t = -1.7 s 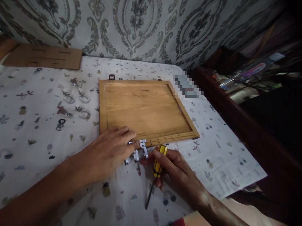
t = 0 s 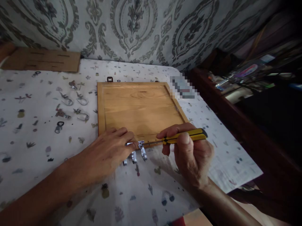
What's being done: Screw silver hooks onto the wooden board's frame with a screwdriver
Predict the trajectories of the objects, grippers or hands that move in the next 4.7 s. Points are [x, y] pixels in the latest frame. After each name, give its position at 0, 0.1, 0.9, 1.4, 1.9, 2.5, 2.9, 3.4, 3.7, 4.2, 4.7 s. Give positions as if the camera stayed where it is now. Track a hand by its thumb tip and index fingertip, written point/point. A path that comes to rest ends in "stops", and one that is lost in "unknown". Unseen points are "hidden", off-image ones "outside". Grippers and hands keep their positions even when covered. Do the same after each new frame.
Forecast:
yellow and black screwdriver: [177, 138] [176, 138] [171, 141] [165, 142] [169, 141] [172, 142] [174, 139] stops
left hand: [127, 146]/[137, 151] [127, 146]/[137, 150] [121, 142]/[138, 147] [119, 139]/[132, 146] [130, 159]/[129, 148] [132, 158]/[129, 149] [115, 133]/[116, 128] [131, 168]/[123, 140] [128, 163]/[118, 147] [124, 161]/[119, 149] [132, 167]/[123, 146]
right hand: [181, 132]/[161, 137] [179, 131]/[159, 138] [171, 135]/[153, 143] [167, 135]/[149, 143] [176, 137]/[149, 140] [181, 137]/[150, 139] [180, 132]/[154, 141] [176, 130]/[155, 140] stops

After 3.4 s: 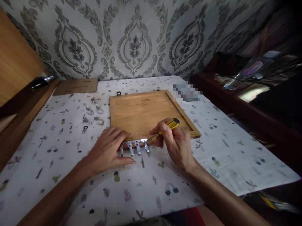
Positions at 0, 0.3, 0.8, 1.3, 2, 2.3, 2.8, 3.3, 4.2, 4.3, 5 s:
left hand: [137, 159]/[130, 138] [135, 157]/[127, 144] [132, 156]/[127, 146] [138, 159]/[131, 143] [148, 159]/[141, 141] [148, 155]/[140, 144] [148, 154]/[141, 145] [126, 140]/[124, 140] [67, 129]/[72, 130] [67, 129]/[73, 130] [68, 126]/[74, 129]

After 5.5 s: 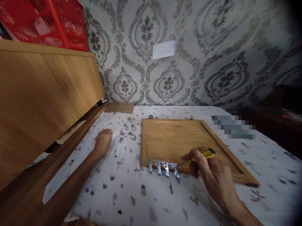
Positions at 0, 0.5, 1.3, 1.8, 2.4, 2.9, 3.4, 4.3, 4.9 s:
left hand: [108, 135]/[112, 137] [109, 135]/[111, 136] [112, 136]/[112, 135] [153, 149]/[152, 151] [171, 160]/[170, 164] [174, 162]/[173, 166] [178, 164]/[173, 169] [173, 164]/[174, 167] [164, 161]/[172, 170]

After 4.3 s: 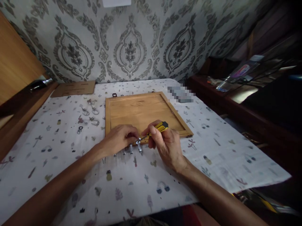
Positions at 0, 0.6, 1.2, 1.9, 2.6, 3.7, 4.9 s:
yellow and black screwdriver: [154, 131] [154, 131] [154, 131] [160, 131] [153, 123] [154, 126] [148, 125]
left hand: [136, 139]/[137, 141] [127, 139]/[135, 145] [129, 144]/[137, 148] [127, 142]/[135, 148] [129, 144]/[133, 151] [129, 144]/[135, 151] [125, 142]/[136, 149]
right hand: [149, 125]/[144, 135] [149, 125]/[144, 136] [149, 125]/[143, 137] [159, 122]/[150, 133] [150, 112]/[147, 127] [149, 115]/[145, 130] [141, 121]/[143, 131]

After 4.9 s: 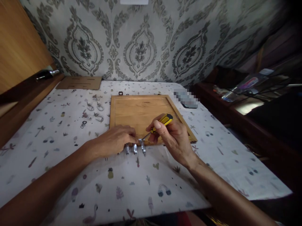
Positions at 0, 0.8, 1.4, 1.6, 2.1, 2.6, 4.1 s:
left hand: [129, 141]/[139, 149] [127, 141]/[137, 150] [123, 140]/[138, 148] [125, 140]/[139, 148] [135, 145]/[141, 151] [131, 143]/[140, 152] [130, 143]/[138, 151]
right hand: [153, 121]/[151, 131] [154, 123]/[150, 116] [155, 126]/[151, 116] [153, 129]/[156, 129] [154, 127]/[150, 120] [153, 129]/[151, 122] [162, 125]/[162, 123]

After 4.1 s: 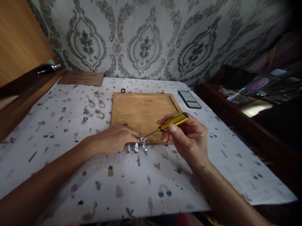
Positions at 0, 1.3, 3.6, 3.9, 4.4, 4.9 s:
yellow and black screwdriver: [167, 126] [161, 129] stops
left hand: [131, 142]/[139, 150] [140, 145]/[144, 151] unknown
right hand: [167, 124]/[166, 122] [158, 128]/[157, 130] [160, 132]/[157, 132] stops

